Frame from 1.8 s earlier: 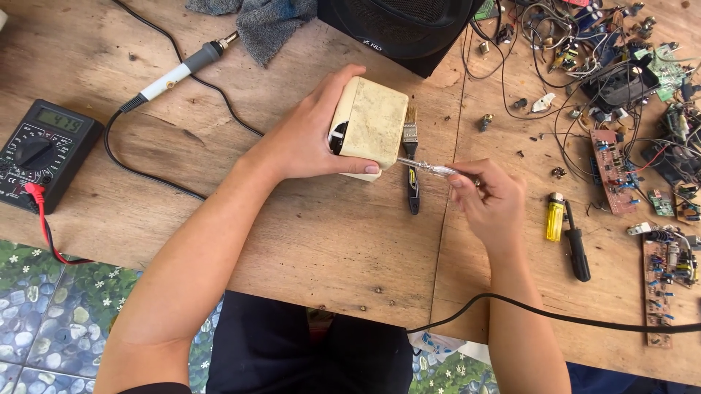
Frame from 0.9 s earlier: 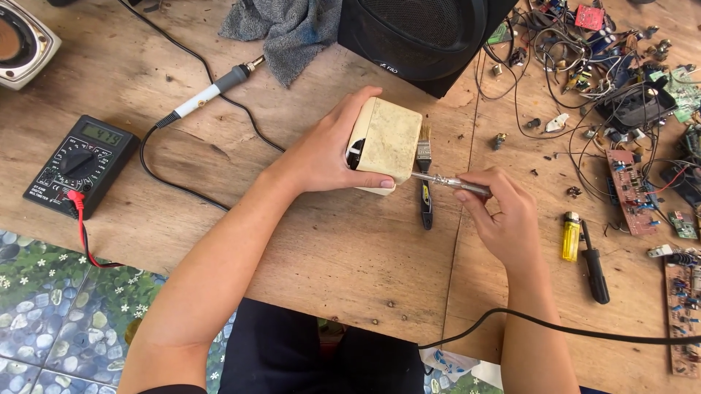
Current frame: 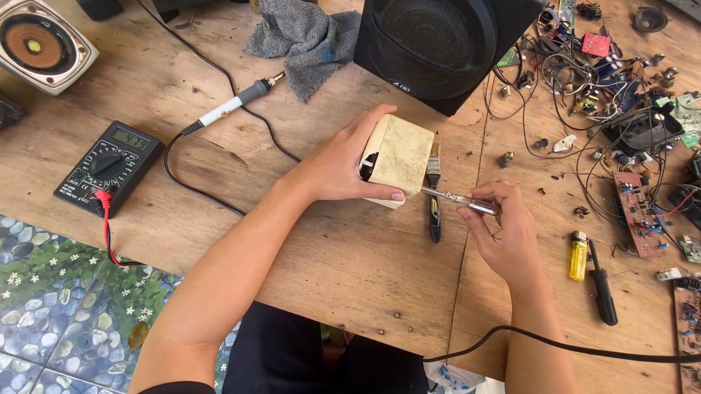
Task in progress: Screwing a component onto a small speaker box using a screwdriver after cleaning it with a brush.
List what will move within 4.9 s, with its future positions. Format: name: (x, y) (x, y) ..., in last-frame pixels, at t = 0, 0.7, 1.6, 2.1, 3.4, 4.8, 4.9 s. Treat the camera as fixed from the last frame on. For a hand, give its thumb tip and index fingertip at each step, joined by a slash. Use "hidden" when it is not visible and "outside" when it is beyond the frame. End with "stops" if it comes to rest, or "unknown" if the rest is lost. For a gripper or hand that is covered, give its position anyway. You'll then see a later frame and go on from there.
right hand: (464, 207)/(480, 192) (469, 209)/(483, 201) (471, 211)/(477, 202) (469, 208)/(470, 197) (467, 207)/(460, 214) (460, 218)/(476, 207) (464, 218)/(478, 205)

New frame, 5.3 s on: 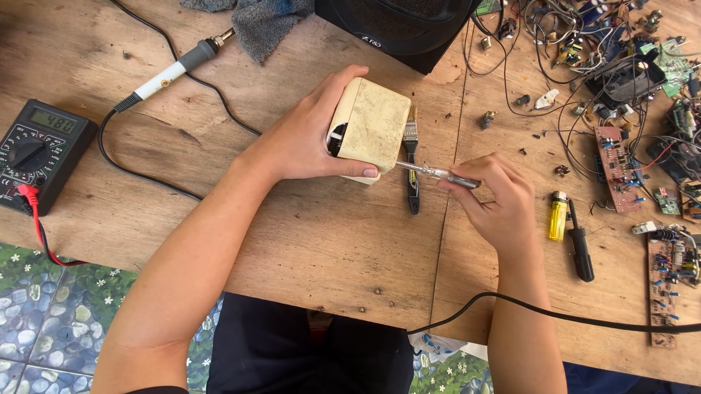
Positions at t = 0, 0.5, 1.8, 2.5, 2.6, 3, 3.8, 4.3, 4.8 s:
right hand: (439, 186)/(454, 176) (442, 185)/(442, 182) (434, 181)/(444, 169) (438, 178)/(440, 168) (442, 178)/(442, 164) (449, 183)/(462, 171) (446, 179)/(443, 164) (455, 180)/(461, 165) (451, 185)/(457, 173)

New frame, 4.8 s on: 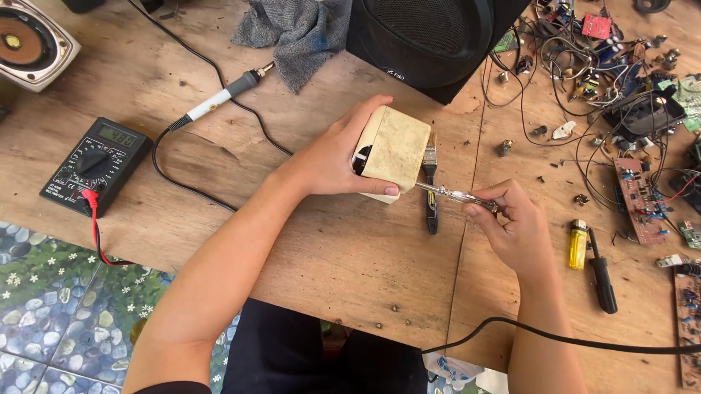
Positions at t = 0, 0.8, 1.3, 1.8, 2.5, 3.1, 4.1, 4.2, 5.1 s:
right hand: (469, 207)/(474, 196) (467, 202)/(466, 202) (458, 199)/(463, 194) (463, 202)/(474, 190) (463, 210)/(469, 196) (466, 207)/(470, 198) (474, 201)/(476, 202) (469, 209)/(478, 196) (467, 236)/(475, 203)

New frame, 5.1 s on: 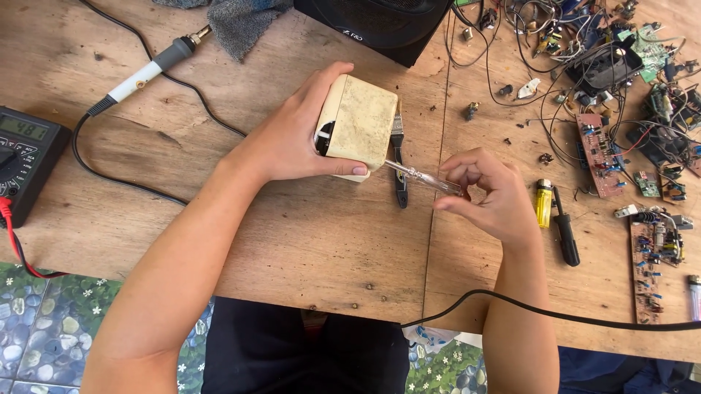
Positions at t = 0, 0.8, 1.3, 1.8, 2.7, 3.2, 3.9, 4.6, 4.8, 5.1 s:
clear-handled screwdriver: (425, 178) (429, 162) (426, 166) (429, 162) (427, 164) (429, 161) (429, 161) (418, 172) (426, 174) (428, 174)
right hand: (438, 208)/(444, 172) (439, 174)/(448, 161) (446, 169)/(447, 168) (442, 172)/(456, 159) (445, 170)/(450, 164) (444, 174)/(455, 162) (446, 169)/(448, 160) (433, 168)/(425, 184) (449, 166)/(439, 180) (448, 165)/(437, 182)

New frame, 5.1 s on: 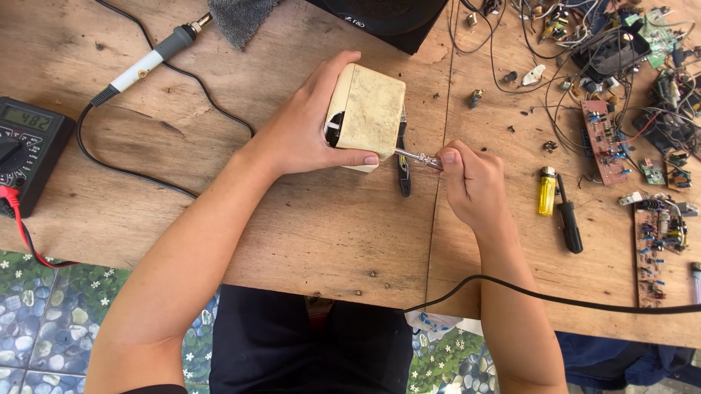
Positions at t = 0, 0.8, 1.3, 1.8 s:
small cream speaker box: (366, 114) (380, 122) (381, 125) (391, 128)
clear-handled screwdriver: (430, 161) (438, 160) (441, 159) (445, 163)
left hand: (374, 165)/(357, 54) (394, 170)/(373, 69) (392, 174)/(377, 71) (402, 177)/(389, 71)
right hand: (450, 152)/(440, 169) (424, 156)/(432, 150) (437, 141)/(445, 159) (433, 145)/(441, 167)

